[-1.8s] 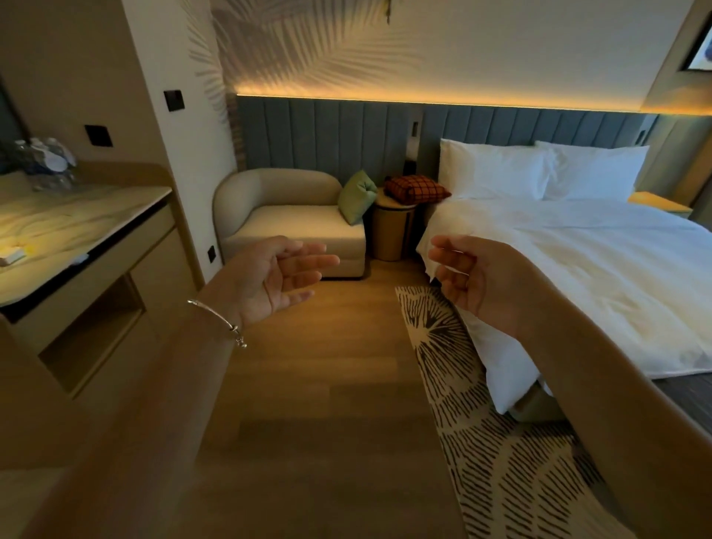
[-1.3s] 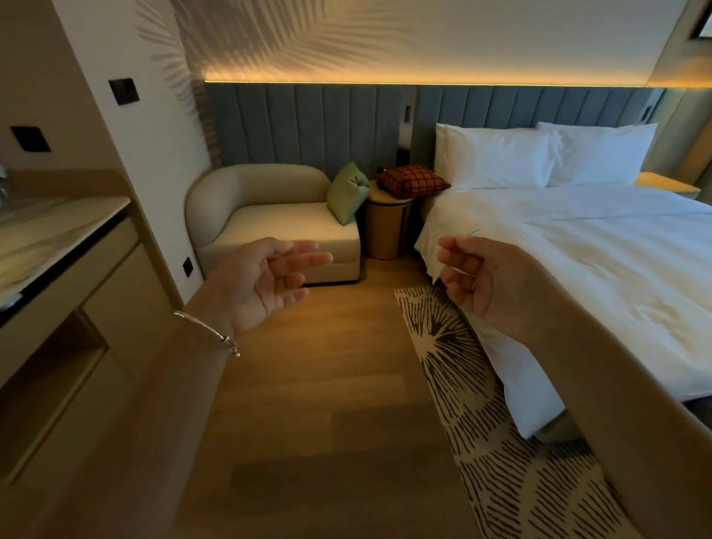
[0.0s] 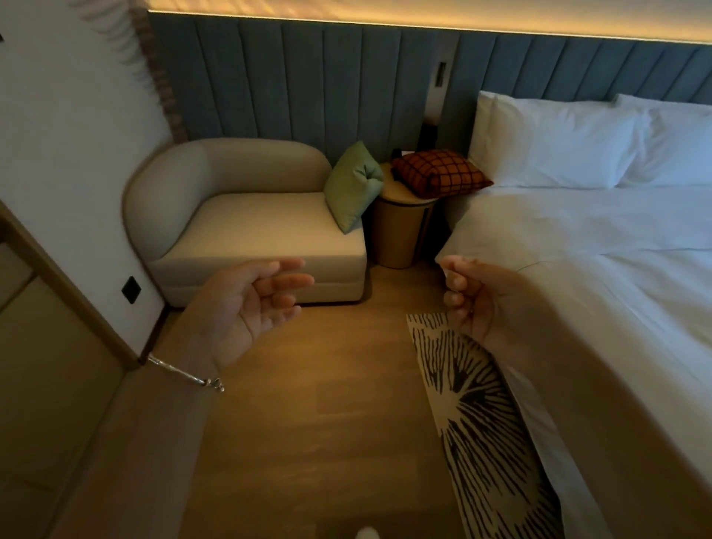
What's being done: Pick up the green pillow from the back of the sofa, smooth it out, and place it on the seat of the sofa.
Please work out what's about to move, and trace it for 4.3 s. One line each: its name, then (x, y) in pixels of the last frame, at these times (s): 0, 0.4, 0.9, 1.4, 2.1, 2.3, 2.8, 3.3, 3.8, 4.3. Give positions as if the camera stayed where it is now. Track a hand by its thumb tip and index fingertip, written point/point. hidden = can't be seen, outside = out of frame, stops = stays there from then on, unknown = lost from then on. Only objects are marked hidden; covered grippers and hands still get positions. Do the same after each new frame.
left hand: (281, 265)/(306, 263) (310, 182)/(327, 181) (311, 129)/(324, 130) (336, 110)/(343, 105) (349, 89)/(354, 84) (352, 90)/(357, 85) (355, 106)/(360, 101) (365, 158)/(364, 156) (363, 170)/(359, 163) (353, 167)/(350, 163)
right hand: (450, 263)/(440, 263) (419, 182)/(411, 177) (392, 138)/(385, 132) (400, 109)/(394, 106) (393, 93)/(389, 90) (393, 93)/(390, 90) (390, 116)/(387, 114) (379, 173)/(380, 172) (366, 180)/(374, 181) (360, 180)/(364, 178)

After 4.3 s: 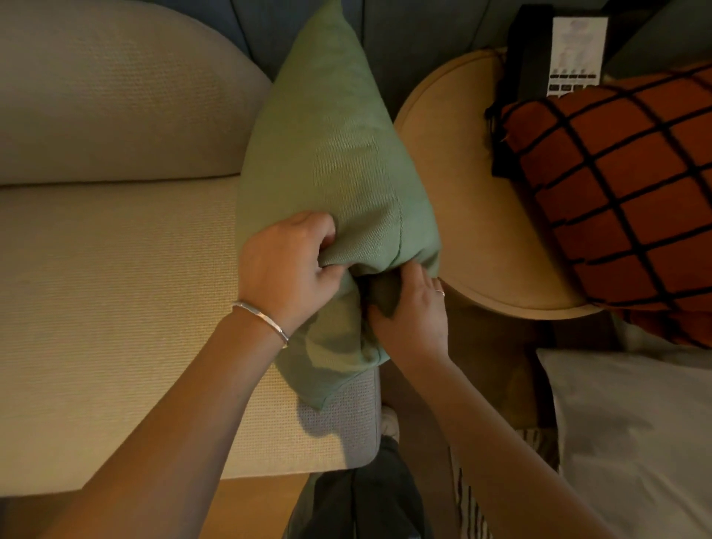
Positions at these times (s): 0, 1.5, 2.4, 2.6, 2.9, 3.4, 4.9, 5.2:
green pillow: (337, 206) outside (50, 408) (65, 413) (47, 423) (75, 418) (108, 403) (103, 423)

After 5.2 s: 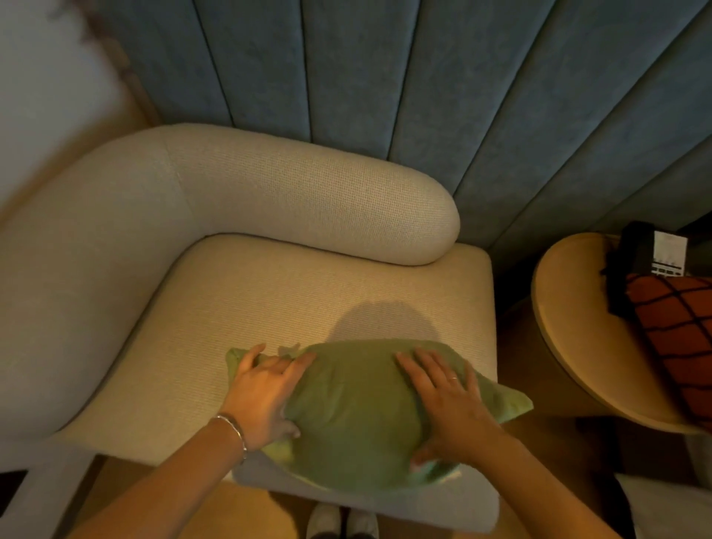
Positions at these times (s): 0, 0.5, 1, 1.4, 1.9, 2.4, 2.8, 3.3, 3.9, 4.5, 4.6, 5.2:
green pillow: (365, 411) (371, 419) (362, 421) (355, 421) (356, 434) (267, 378) (171, 329) (171, 274) (202, 212) (198, 205) (197, 202) (201, 213)
left hand: (308, 430)/(313, 344) (304, 431)/(312, 360) (288, 436)/(292, 359) (265, 438)/(265, 357) (207, 407)/(204, 414) (71, 314)/(64, 315) (2, 262)/(0, 258) (35, 213)/(33, 209) (106, 140)/(108, 139) (112, 133)/(115, 133) (114, 124)/(115, 124) (149, 196)/(147, 176)
right hand: (405, 457)/(402, 346) (389, 446)/(382, 374) (400, 457)/(389, 363) (407, 449)/(401, 362) (494, 426)/(485, 428) (430, 345)/(417, 358) (318, 301)/(305, 311) (304, 262)/(292, 270) (309, 186)/(303, 194) (299, 183)/(293, 191) (296, 180)/(291, 188) (232, 217)/(263, 211)

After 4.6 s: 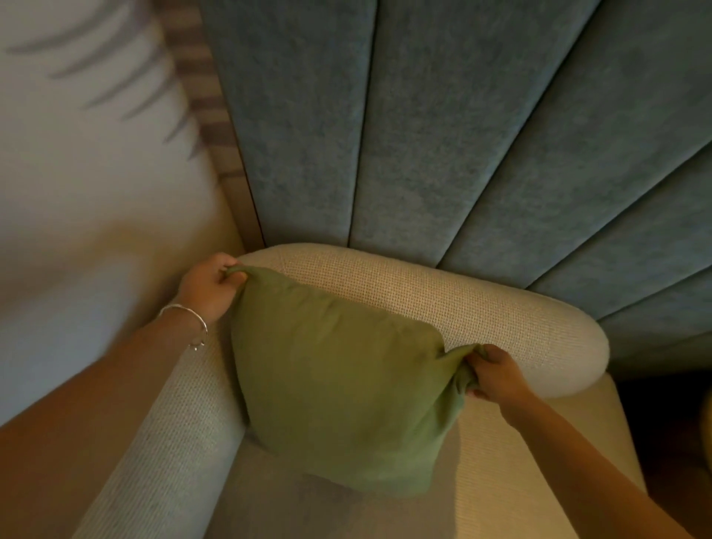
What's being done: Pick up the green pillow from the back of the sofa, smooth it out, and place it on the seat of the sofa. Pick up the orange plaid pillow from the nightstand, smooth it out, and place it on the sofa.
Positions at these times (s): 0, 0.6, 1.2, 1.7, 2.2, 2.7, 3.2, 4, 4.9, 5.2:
green pillow: (343, 378) (343, 389) (343, 394) (345, 430) stops
left hand: (243, 275)/(240, 270) (290, 380)/(272, 333) (290, 374)/(266, 353) (267, 471)/(272, 487) outside unknown
right hand: (468, 350)/(464, 362) (399, 413)/(422, 387) (412, 394)/(434, 388) outside unknown

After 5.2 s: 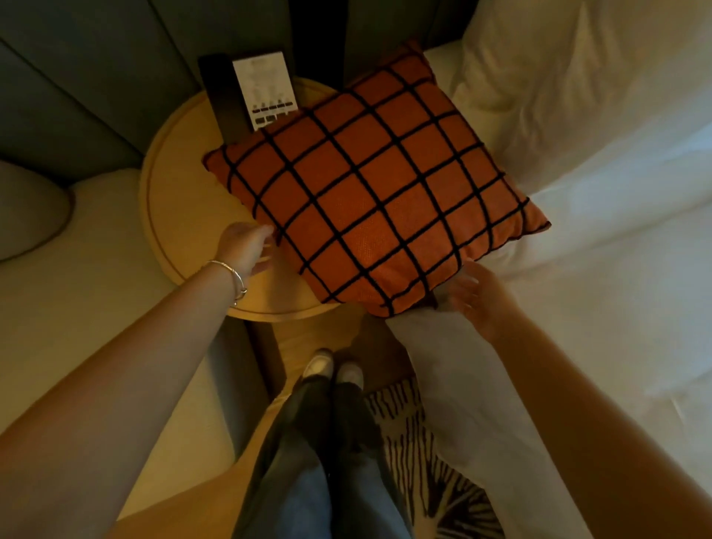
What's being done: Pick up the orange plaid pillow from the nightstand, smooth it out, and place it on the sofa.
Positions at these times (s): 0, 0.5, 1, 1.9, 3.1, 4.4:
orange plaid pillow: (376, 187) (376, 187) (378, 188) (303, 227) outside outside
left hand: (272, 226)/(276, 230) (265, 200)/(265, 214) (244, 181)/(248, 189) outside outside outside
right hand: (459, 264)/(468, 276) (472, 245)/(466, 247) (496, 221)/(485, 227) (474, 216)/(467, 204) outside outside

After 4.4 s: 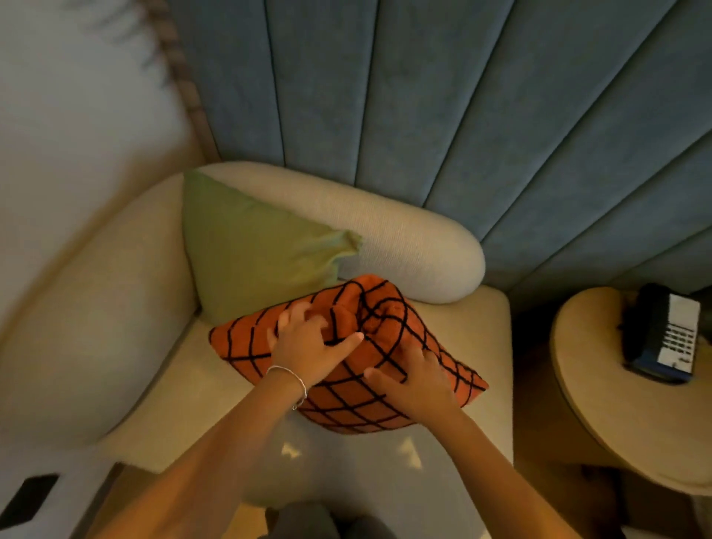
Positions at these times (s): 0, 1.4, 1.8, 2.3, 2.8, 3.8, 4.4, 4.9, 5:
orange plaid pillow: (350, 358) (353, 380) (349, 376) (350, 357) (342, 363) (263, 395) (196, 363) (206, 346) (209, 342)
left hand: (358, 336)/(332, 337) (336, 360)/(329, 346) (317, 400)/(326, 318) (337, 362)/(328, 294) (335, 356)/(334, 308) (129, 353)/(123, 348) (109, 283)/(113, 289) (135, 293)/(142, 292) (144, 282)/(150, 286)
right hand: (365, 370)/(398, 343) (393, 419)/(394, 325) (376, 415)/(386, 329) (369, 359)/(380, 311) (370, 392)/(378, 328) (377, 378)/(379, 380) (319, 329)/(327, 330) (275, 339)/(313, 325) (280, 337)/(309, 328)

